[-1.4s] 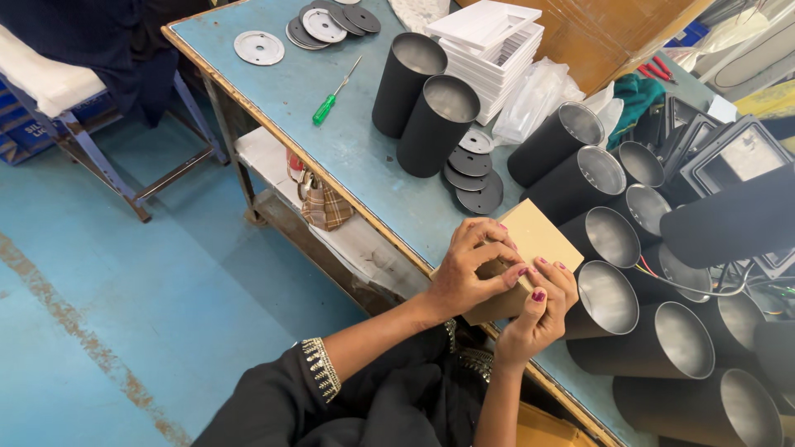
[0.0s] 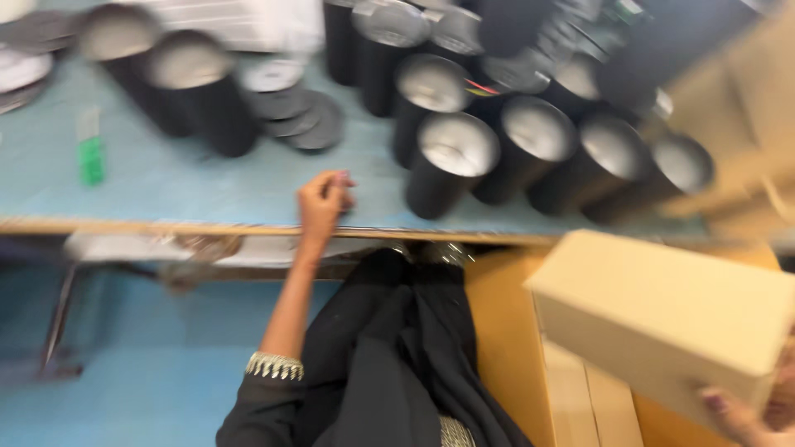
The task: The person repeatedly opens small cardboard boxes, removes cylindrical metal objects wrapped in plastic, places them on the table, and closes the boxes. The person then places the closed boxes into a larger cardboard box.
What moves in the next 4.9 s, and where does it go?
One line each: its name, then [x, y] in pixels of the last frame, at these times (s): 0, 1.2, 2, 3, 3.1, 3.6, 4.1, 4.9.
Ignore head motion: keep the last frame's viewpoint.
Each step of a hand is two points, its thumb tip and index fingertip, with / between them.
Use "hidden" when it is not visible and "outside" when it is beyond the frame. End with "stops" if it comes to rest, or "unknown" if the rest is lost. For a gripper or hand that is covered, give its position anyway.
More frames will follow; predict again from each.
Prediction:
small tan cardboard box: [665, 317] [643, 354] [614, 358] [628, 356] stops
small tan cardboard box: hidden hidden hidden hidden outside outside [657, 90] [306, 167]
left hand: [344, 171]/[352, 182] [367, 173]/[370, 180] [364, 169]/[366, 175] [368, 169]/[368, 168] [367, 169]/[366, 168] [362, 181]/[358, 180] [415, 250]/[414, 213] [344, 234]/[200, 178]
right hand: [683, 385]/[712, 334] [616, 361]/[654, 359] [640, 321]/[647, 336] [689, 287]/[755, 301] [729, 233]/outside outside unknown

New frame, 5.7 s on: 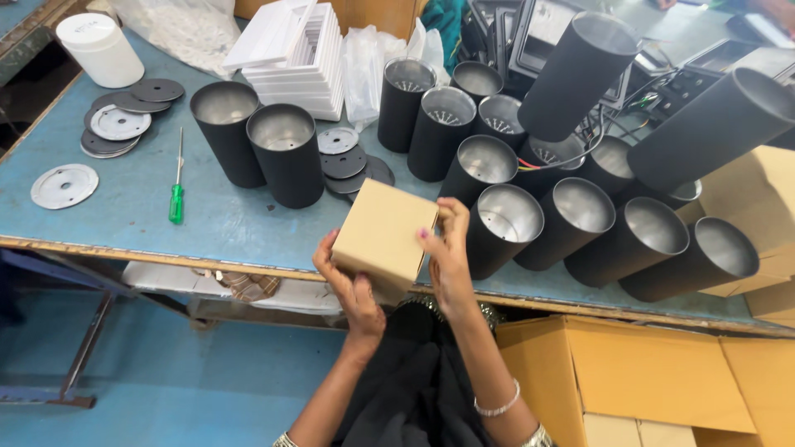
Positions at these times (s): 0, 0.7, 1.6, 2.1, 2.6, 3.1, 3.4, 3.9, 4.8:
small tan cardboard box: [383, 238] [398, 243] [383, 274] [392, 280] [379, 296] [362, 307] [367, 293] [369, 306] [356, 322]
clear plastic bag: hidden hidden [420, 266] [420, 271] [416, 263] [370, 262] [384, 252] [396, 252] [384, 235]
left hand: [367, 275]/[336, 231] [427, 250]/[395, 201] [390, 147]/[385, 128] [403, 201]/[400, 157] [406, 251]/[412, 223] [343, 272]/[343, 253] [390, 319]/[334, 251] stops
right hand: [422, 233]/[438, 202] [436, 279]/[436, 276] [431, 302]/[434, 300] [427, 314]/[429, 310] [448, 275]/[449, 255] [399, 265]/[406, 210] [417, 246]/[419, 210] [476, 238]/[466, 209] [379, 256]/[394, 270]

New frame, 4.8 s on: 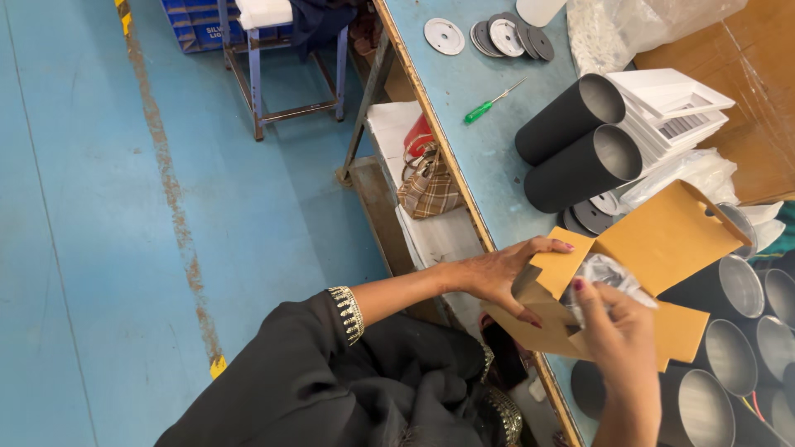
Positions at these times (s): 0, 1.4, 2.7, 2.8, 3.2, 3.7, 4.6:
small tan cardboard box: [565, 308] [584, 234] [584, 234] [584, 234] [584, 234] [584, 234] [598, 200]
black metal cylinder: hidden [550, 354] [580, 307] [589, 314] [612, 320] [630, 280] [630, 280]
clear plastic bag: [606, 281] [583, 358] [470, 263] [453, 277] [451, 298] [496, 340] [603, 311]
left hand: [533, 329]/[566, 250] [494, 303]/[529, 351] [430, 195]/[444, 209] [431, 193]/[443, 213] [464, 213]/[469, 235] [514, 248]/[518, 264] [577, 154]/[570, 123]
right hand: [585, 287]/[573, 306] [618, 415]/[598, 420] [577, 331]/[603, 344] [585, 337]/[607, 354] [600, 334]/[640, 350] [587, 322]/[641, 312] [621, 375]/[671, 341]

